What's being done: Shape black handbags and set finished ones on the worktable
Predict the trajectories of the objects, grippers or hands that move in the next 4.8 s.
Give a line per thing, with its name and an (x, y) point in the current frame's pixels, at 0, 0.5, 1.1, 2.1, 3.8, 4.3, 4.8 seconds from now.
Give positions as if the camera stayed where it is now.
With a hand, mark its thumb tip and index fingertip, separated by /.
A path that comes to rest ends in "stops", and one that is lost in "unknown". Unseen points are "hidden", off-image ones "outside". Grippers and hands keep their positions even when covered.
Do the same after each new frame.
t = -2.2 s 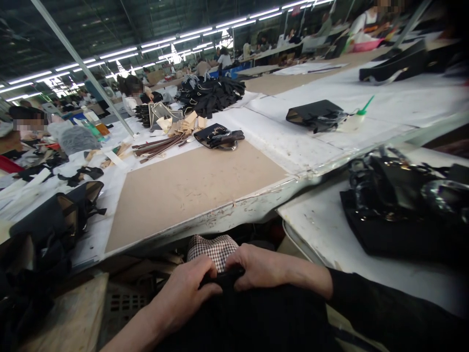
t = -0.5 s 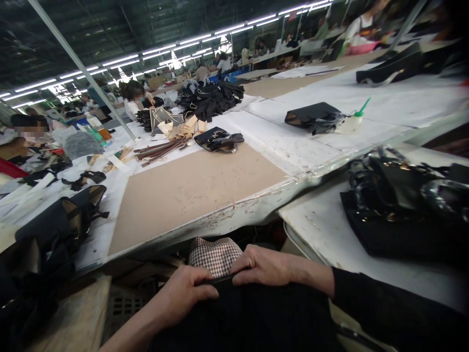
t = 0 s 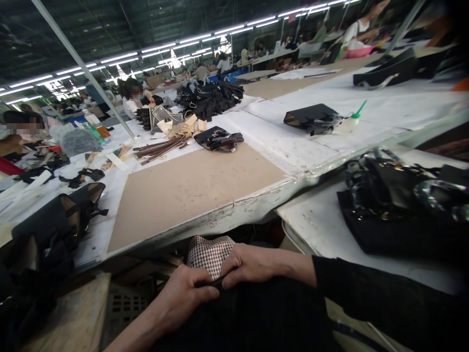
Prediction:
black handbag with gold hardware: (249, 318) (246, 319) (247, 317) (253, 329) hidden hidden (192, 340)
left hand: (217, 293)/(208, 301) (215, 283)/(214, 295) (217, 283)/(208, 297) (222, 293)/(213, 308) unknown
right hand: (225, 290)/(223, 292) (226, 284)/(218, 290) (223, 283)/(232, 289) (227, 300)/(220, 296) unknown

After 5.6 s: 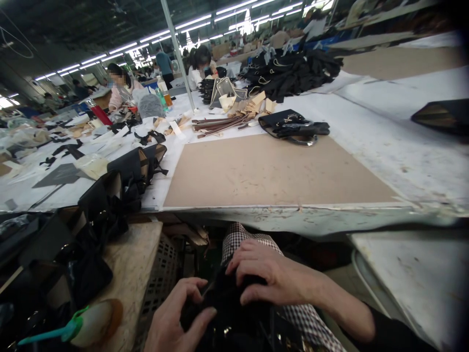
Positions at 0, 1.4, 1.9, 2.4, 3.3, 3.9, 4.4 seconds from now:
black handbag with gold hardware: (234, 321) (238, 312) (244, 312) (237, 314) (239, 318) (249, 340) (252, 346)
left hand: (207, 305)/(199, 309) (207, 305)/(202, 295) unknown
right hand: (241, 304)/(239, 294) (249, 297)/(252, 283) (242, 267)/(246, 268) (238, 263)/(242, 265) (243, 265)/(245, 263) (231, 298)/(231, 296) (237, 292)/(230, 289)

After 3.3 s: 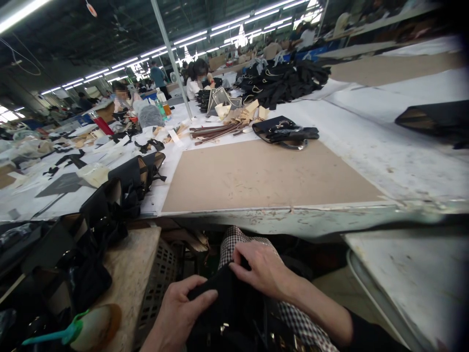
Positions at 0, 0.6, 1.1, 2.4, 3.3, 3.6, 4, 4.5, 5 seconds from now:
black handbag with gold hardware: (231, 315) (239, 334) (242, 340) outside (316, 348) (310, 345) (308, 351) (306, 340) (305, 337)
left hand: (216, 290)/(216, 293) (215, 297)/(216, 315) (200, 313)/(196, 338) (239, 320)/(242, 309) (282, 304)/(293, 302) (285, 305)/(293, 306) (286, 300)/(275, 299) (282, 286)/(270, 285) (281, 280)/(267, 280)
right hand: (235, 265)/(237, 262) (222, 296)/(223, 295) (228, 290)/(222, 288) outside/(348, 302) outside/(364, 342) (362, 350)/(354, 348) (349, 338)/(341, 347) (343, 330)/(333, 311) (344, 319)/(338, 324)

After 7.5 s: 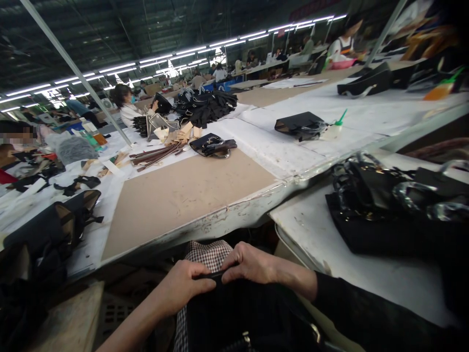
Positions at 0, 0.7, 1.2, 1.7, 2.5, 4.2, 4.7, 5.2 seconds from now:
black handbag with gold hardware: (245, 315) (248, 323) (235, 319) (221, 315) (215, 308) (202, 310) (196, 324) (192, 330)
left hand: (214, 285)/(214, 290) (211, 287)/(206, 295) (207, 299)/(211, 286) (199, 295)/(198, 303) (186, 328)/(193, 305) unknown
right hand: (223, 283)/(223, 284) (221, 292)/(224, 291) (209, 297)/(195, 283) (211, 288)/(204, 286) (212, 277)/(204, 276) (212, 287)/(203, 289) (219, 285)/(218, 296) (215, 284)/(202, 289)

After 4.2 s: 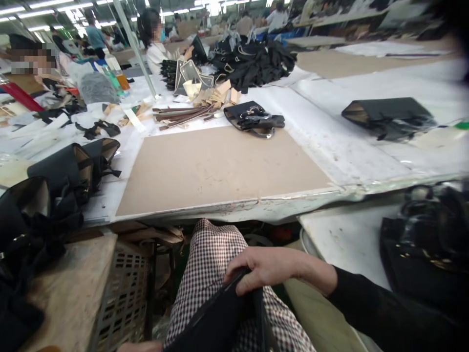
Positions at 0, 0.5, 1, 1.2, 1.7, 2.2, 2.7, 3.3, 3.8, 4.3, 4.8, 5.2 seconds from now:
black handbag with gold hardware: (224, 321) (217, 339) (209, 337) (204, 335) (221, 336) (217, 339) (218, 336) (220, 341) (223, 342) (224, 350) (216, 342) (211, 343)
right hand: (240, 299)/(226, 293) (253, 306)/(245, 312) (245, 299)/(225, 294) (241, 292)/(214, 289) (231, 318)/(226, 308) (212, 311)/(207, 293) (212, 299)/(208, 295) (215, 302)/(210, 306) (217, 308)/(210, 312) (216, 317)/(213, 318) (215, 299)/(212, 298) (213, 297)/(212, 295)

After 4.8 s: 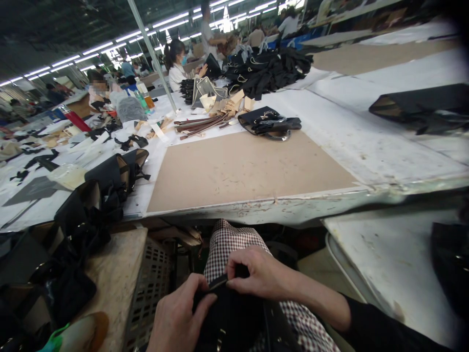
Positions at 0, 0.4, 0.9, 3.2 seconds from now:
black handbag with gold hardware: (236, 319) (232, 318) (239, 323) (220, 326)
left hand: (207, 293)/(207, 291) (211, 289)/(214, 290) (213, 294)/(215, 302) unknown
right hand: (234, 283)/(231, 281) (232, 281)/(231, 279) (234, 292)/(221, 286) (236, 281)/(232, 288)

